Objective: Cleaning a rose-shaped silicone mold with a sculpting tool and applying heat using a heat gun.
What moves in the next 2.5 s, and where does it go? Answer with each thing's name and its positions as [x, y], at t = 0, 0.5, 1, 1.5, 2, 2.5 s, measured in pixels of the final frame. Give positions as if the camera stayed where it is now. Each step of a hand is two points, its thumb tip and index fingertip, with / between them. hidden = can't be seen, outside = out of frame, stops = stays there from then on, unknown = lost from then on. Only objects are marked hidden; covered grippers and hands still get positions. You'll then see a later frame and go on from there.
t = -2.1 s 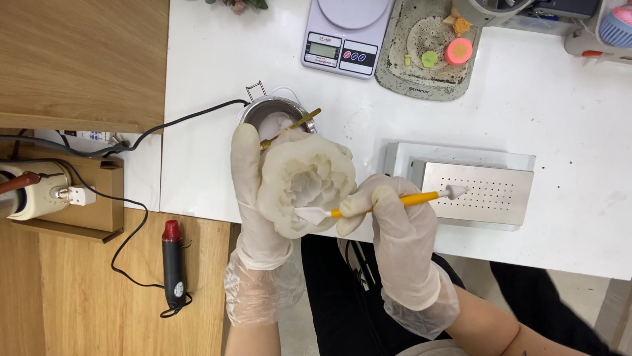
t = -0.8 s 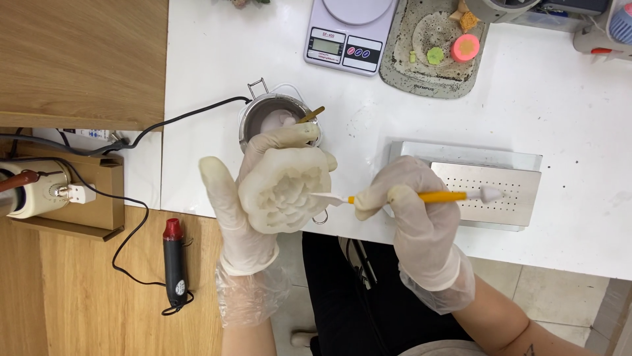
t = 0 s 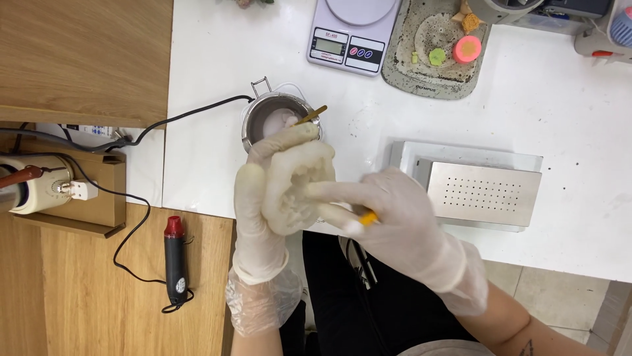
translucent white rose-shaped silicone mold: [297, 186] [266, 92] [263, 135] [265, 146] [268, 148] [255, 145]
yellow sculpting tool with white tips: [369, 218] [310, 130] [309, 135] [305, 157] [311, 162] [352, 139]
left hand: [238, 158]/[302, 134] [283, 79]/[275, 66] [291, 128]/[283, 124] [268, 125]/[276, 121] [230, 116]/[269, 115] [224, 117]/[263, 110]
right hand: [321, 216]/[316, 195] [278, 138]/[288, 127] [280, 137]/[286, 126] [277, 168]/[275, 147] [288, 164]/[273, 152] [302, 158]/[314, 97]

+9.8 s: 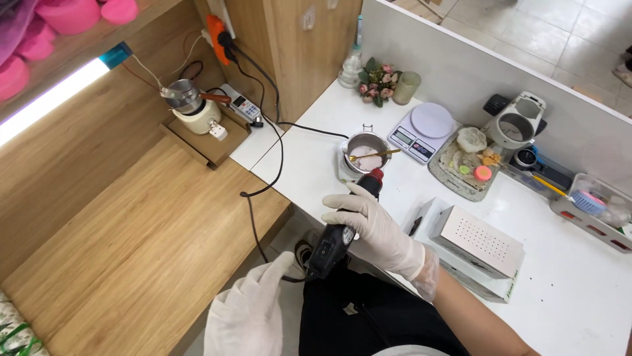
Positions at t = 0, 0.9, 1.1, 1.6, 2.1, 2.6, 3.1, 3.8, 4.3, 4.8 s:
black corded heat gun with red nozzle: [344, 225] [482, 157] [461, 166] [436, 176] [418, 181] [419, 180] [417, 176] [414, 170] [415, 168] [435, 179]
left hand: [284, 291]/[284, 256] [393, 205]/[379, 220] [411, 205]/[391, 189] [385, 208]/[374, 187] [382, 221]/[370, 209] [383, 222]/[373, 214] [381, 226]/[374, 218] [376, 229]/[367, 220] [373, 229]/[368, 216] [400, 235]/[398, 215]
right hand: [339, 240]/[326, 217] [466, 141]/[519, 133] [461, 149]/[506, 143] [439, 155]/[472, 153] [427, 164]/[445, 158] [429, 166]/[445, 161] [427, 159]/[443, 154] [420, 156]/[434, 150] [419, 155]/[434, 149] [443, 160]/[456, 160]

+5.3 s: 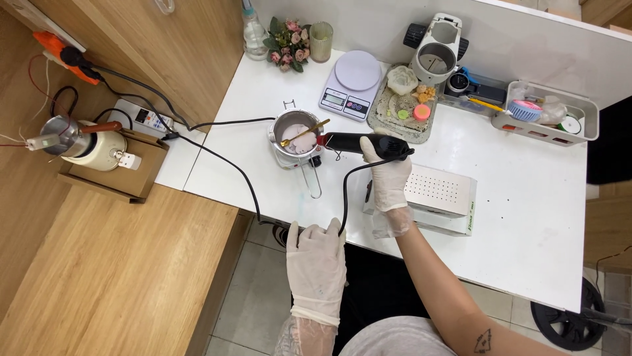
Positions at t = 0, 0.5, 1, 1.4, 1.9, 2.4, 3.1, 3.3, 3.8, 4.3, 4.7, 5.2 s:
black corded heat gun with red nozzle: [363, 144] [359, 150] [356, 157] [355, 158] [358, 156] [355, 157] [354, 158] [353, 158] [352, 157] [353, 153] [351, 156] [349, 157]
left hand: [344, 234]/[335, 219] [340, 237]/[331, 221] [340, 238]/[330, 223] [340, 238]/[330, 223] [338, 239]/[330, 225] [339, 241]/[331, 224] [338, 240]/[329, 224] [337, 240]/[329, 225] [338, 243]/[330, 228] [335, 238]/[327, 222] [326, 238]/[320, 222] [325, 238]/[318, 225]
right hand: [364, 140]/[375, 132] [356, 151]/[370, 138] [349, 160]/[367, 146] [351, 161]/[368, 145] [351, 159]/[368, 144] [350, 160]/[366, 144] [347, 161]/[363, 145] [347, 162]/[363, 145] [348, 163]/[362, 143] [347, 160]/[361, 142] [346, 163]/[359, 145] [341, 164]/[355, 144]

